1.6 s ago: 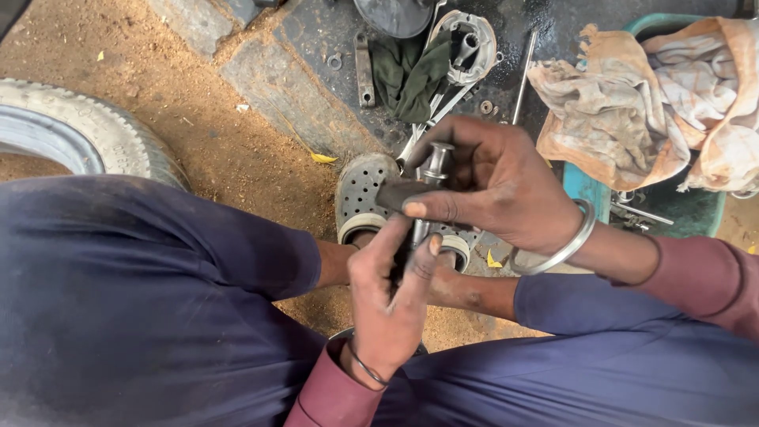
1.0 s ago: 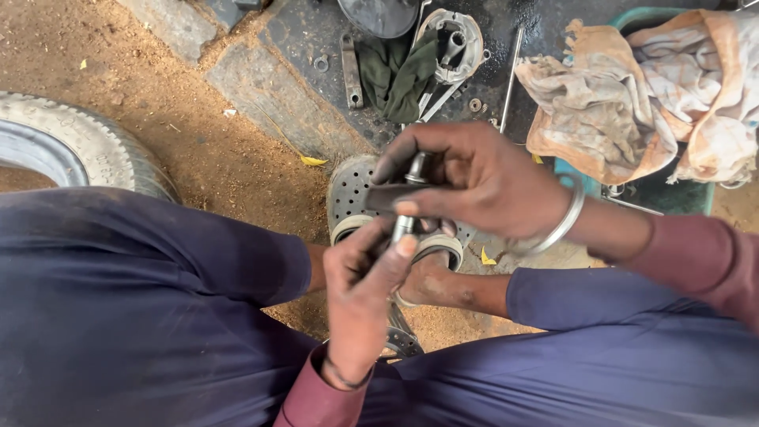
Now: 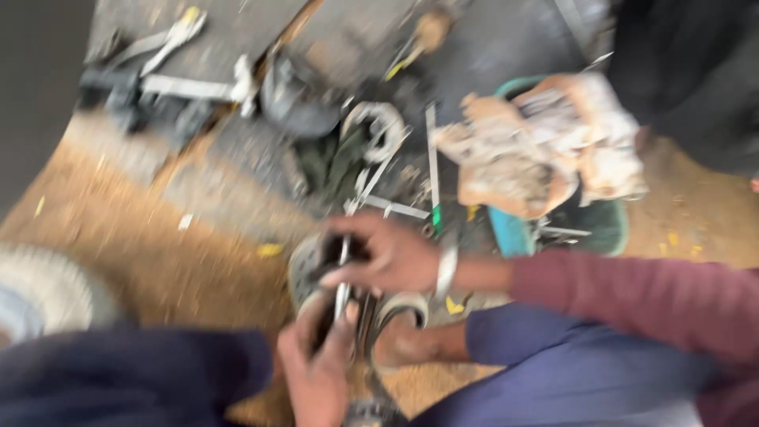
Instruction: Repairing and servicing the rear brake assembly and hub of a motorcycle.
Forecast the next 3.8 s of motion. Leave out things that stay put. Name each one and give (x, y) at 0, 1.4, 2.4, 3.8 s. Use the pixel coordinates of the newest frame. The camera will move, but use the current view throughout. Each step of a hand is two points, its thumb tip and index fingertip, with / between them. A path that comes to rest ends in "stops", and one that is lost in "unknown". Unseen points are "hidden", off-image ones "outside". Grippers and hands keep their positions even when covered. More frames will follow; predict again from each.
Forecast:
steel brake cam shaft: (344, 275) (346, 274) (364, 275) (366, 277)
dark piece of sandpaper: (332, 273) (327, 268) (351, 259) (350, 265)
left hand: (344, 307)/(339, 290) (349, 303)/(345, 288) (372, 298)/(363, 285) (376, 298)/(378, 291)
right hand: (327, 282)/(323, 257) (331, 281)/(327, 259) (345, 274)/(345, 257) (354, 271)/(354, 250)

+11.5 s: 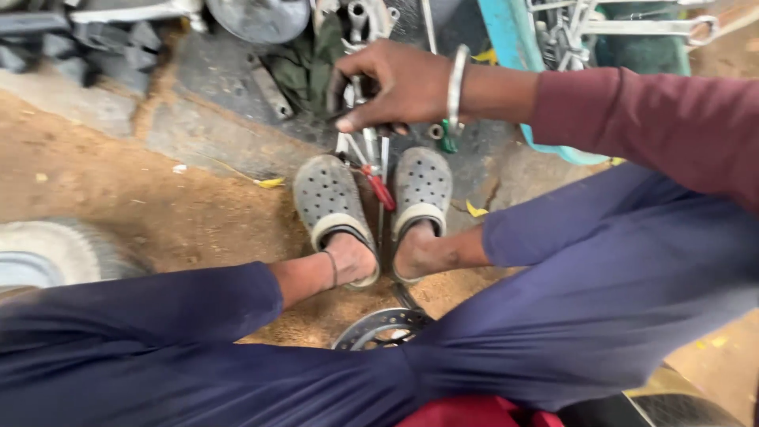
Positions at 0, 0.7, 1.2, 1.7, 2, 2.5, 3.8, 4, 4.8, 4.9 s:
steel brake cam shaft: (357, 109) (349, 88) (319, 130) (328, 174) (315, 169) (321, 195) (269, 203) (278, 209) (263, 215) (252, 218)
dark piece of sandpaper: (340, 116) (310, 128) (291, 135) (310, 173) (296, 190) hidden (256, 182) (255, 192) (268, 182) (268, 181)
right hand: (341, 130)/(341, 117) (334, 101)/(348, 95) (310, 138)/(327, 126) (318, 184)/(312, 159) (304, 199)/(294, 171) (301, 213)/(281, 197) (281, 184)/(285, 163) (276, 204)/(272, 190) (293, 207)/(265, 173) (291, 204)/(263, 167)

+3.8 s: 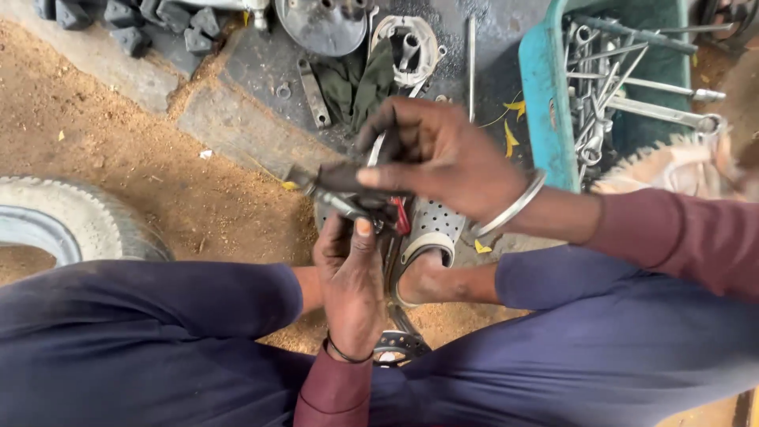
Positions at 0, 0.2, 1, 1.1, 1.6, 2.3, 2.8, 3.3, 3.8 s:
steel brake cam shaft: (330, 197) (329, 203) (320, 206) (312, 208) (307, 228) (345, 186) (366, 180) (350, 190) (352, 182)
dark piece of sandpaper: (342, 178) (339, 187) (347, 179) (349, 179) (345, 199) (366, 145) (356, 194) (339, 197) (377, 172)
left hand: (362, 219)/(364, 192) (369, 220)/(360, 198) (365, 222)/(353, 191) (360, 222)/(347, 189) (347, 224)/(340, 203) (375, 216)/(373, 189) (376, 216)/(386, 225) (362, 219)/(363, 217) (367, 203)/(339, 163)
right hand: (367, 188)/(373, 167) (358, 205)/(353, 190) (370, 212)/(349, 171) (370, 209)/(351, 165) (370, 235)/(335, 181) (382, 180)/(355, 144) (367, 198)/(353, 177) (347, 209)/(352, 192) (379, 210)/(370, 194)

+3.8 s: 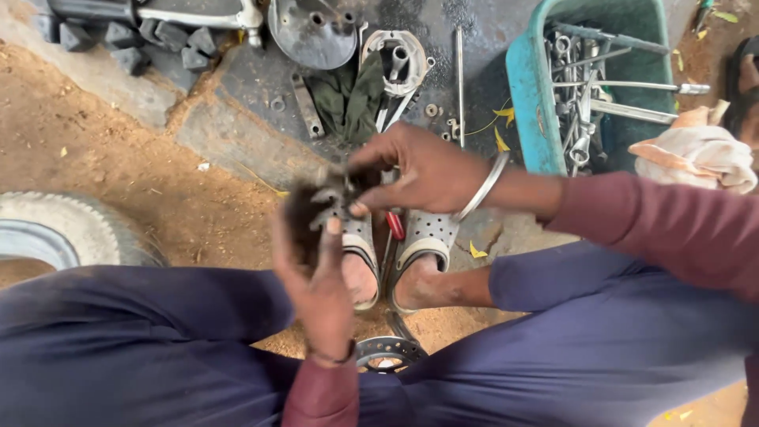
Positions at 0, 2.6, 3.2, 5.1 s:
steel brake cam shaft: (332, 196) (325, 161) (372, 171) (464, 168)
dark piece of sandpaper: (362, 184) (421, 30) stops
white and orange rag: (694, 152) (714, 126) (691, 161) (714, 207)
left hand: (347, 215)/(318, 179) (339, 220)/(343, 218) (381, 188)/(378, 187) (478, 357)/(439, 320)
right hand: (359, 221)/(351, 206) (675, 151)/(720, 141) (642, 197)/(663, 206) (564, 91)/(575, 76)

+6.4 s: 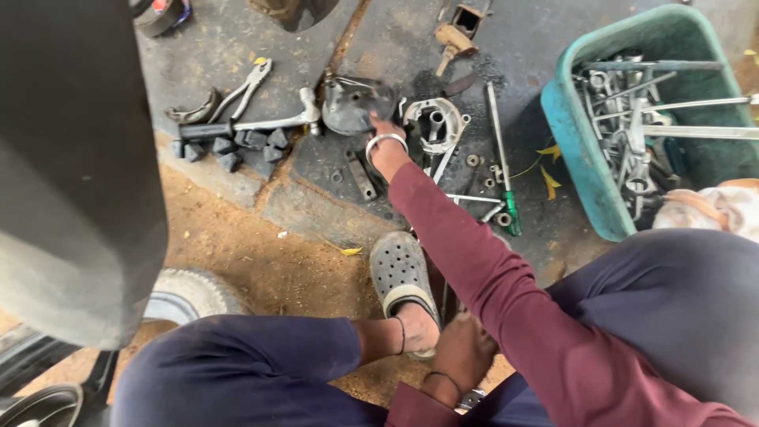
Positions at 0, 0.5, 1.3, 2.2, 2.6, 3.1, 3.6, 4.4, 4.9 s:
round dark brake backing plate: (357, 106) (411, 195) (360, 260) (365, 245) (359, 249) (358, 247) (373, 258) (379, 254) (348, 262)
red-handled screwdriver: (430, 234) (430, 234) (430, 234) (562, 249) (528, 291) (503, 316) (537, 271) (509, 280) hidden
left hand: (494, 333)/(488, 332) (377, 267)/(326, 239) (384, 262)/(362, 250) (380, 270)/(350, 256) (385, 276)/(341, 256) (383, 274)/(351, 260) (377, 275)/(345, 261) (398, 280)/(363, 247) (378, 264)/(354, 247)
right hand: (373, 112)/(378, 121) (412, 147)/(413, 151) (471, 214)/(466, 201) (565, 264)/(518, 232) (554, 300)/(503, 277) (517, 328)/(474, 295) (564, 302)/(521, 268) (613, 318)/(527, 279) (537, 202)/(514, 190)

